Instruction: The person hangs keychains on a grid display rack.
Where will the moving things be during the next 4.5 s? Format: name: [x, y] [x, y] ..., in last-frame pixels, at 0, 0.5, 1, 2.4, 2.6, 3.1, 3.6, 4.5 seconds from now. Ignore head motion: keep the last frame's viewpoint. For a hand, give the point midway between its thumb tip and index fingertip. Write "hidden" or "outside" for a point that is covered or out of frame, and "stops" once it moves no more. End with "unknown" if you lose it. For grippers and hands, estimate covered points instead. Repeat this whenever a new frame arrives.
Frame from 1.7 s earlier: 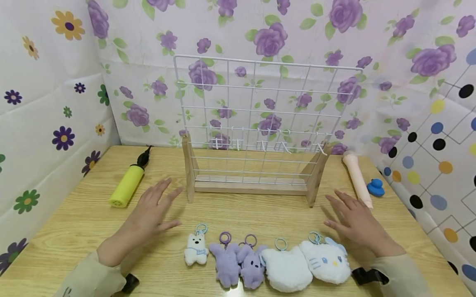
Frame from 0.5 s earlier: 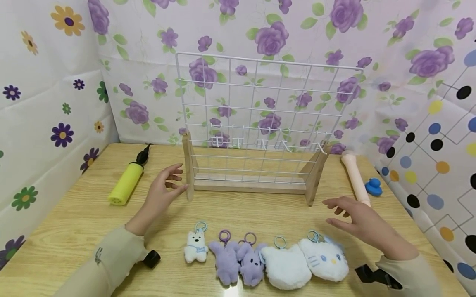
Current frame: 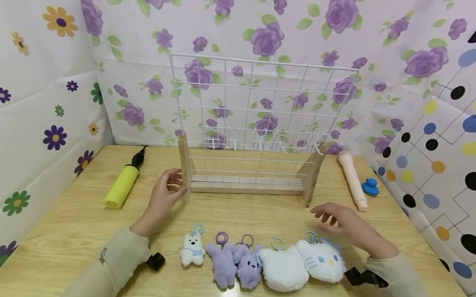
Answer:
white cat plush keychain with blue bow: [322, 261] [322, 261] [322, 261] [324, 258] [323, 257] [323, 256] [324, 256] [323, 219]
right hand: [309, 217] [307, 221] [306, 231] [312, 233] [313, 233] [316, 231] [325, 222] [331, 198]

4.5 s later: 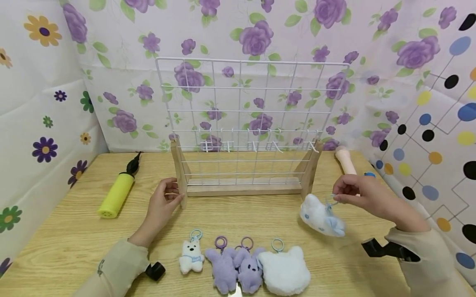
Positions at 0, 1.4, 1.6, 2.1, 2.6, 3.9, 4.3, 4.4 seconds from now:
white cat plush keychain with blue bow: [322, 218] [310, 177] [308, 179] stops
right hand: [329, 196] [317, 152] [315, 153] [312, 152] [321, 150] [309, 199] [293, 216] [290, 219]

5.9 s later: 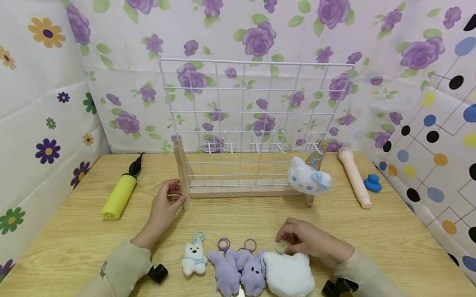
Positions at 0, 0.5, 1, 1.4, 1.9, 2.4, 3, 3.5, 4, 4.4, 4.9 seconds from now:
white cat plush keychain with blue bow: [289, 275] [288, 274] [288, 274] [289, 275] [288, 275] [296, 263] [292, 224] [284, 208] [282, 183] [279, 180] [274, 182]
right hand: [276, 244] [279, 244] [279, 242] [282, 240] [293, 231] [300, 224] [298, 198] [291, 180] [288, 159] [284, 153] [281, 153]

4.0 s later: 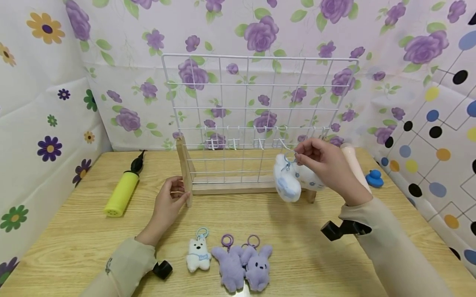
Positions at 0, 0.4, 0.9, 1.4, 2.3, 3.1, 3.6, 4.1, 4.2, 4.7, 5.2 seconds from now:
white cat plush keychain with blue bow: [286, 179] [283, 176] [278, 178] stops
right hand: [292, 154] [288, 149] [284, 149] [285, 148] [296, 154] [283, 191] [265, 209] [254, 224] [253, 226] [250, 235] [249, 238]

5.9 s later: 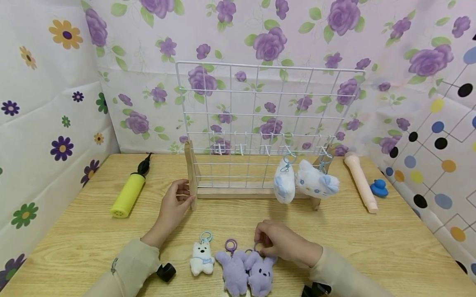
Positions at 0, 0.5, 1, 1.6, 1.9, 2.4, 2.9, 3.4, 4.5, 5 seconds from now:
purple bunny plush keychain: [260, 275] [260, 275] [260, 274] [263, 270] [267, 252] [273, 229] [275, 211] [274, 189] [266, 178] [265, 178]
right hand: [255, 245] [256, 245] [258, 243] [265, 235] [269, 225] [276, 204] [277, 185] [275, 165] [266, 154] [264, 155]

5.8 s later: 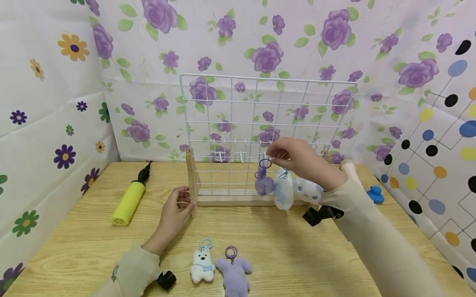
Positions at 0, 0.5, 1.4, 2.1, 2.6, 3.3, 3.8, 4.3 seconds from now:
right hand: [266, 159] [271, 159] [259, 197] [244, 230] [235, 242] [229, 249] stops

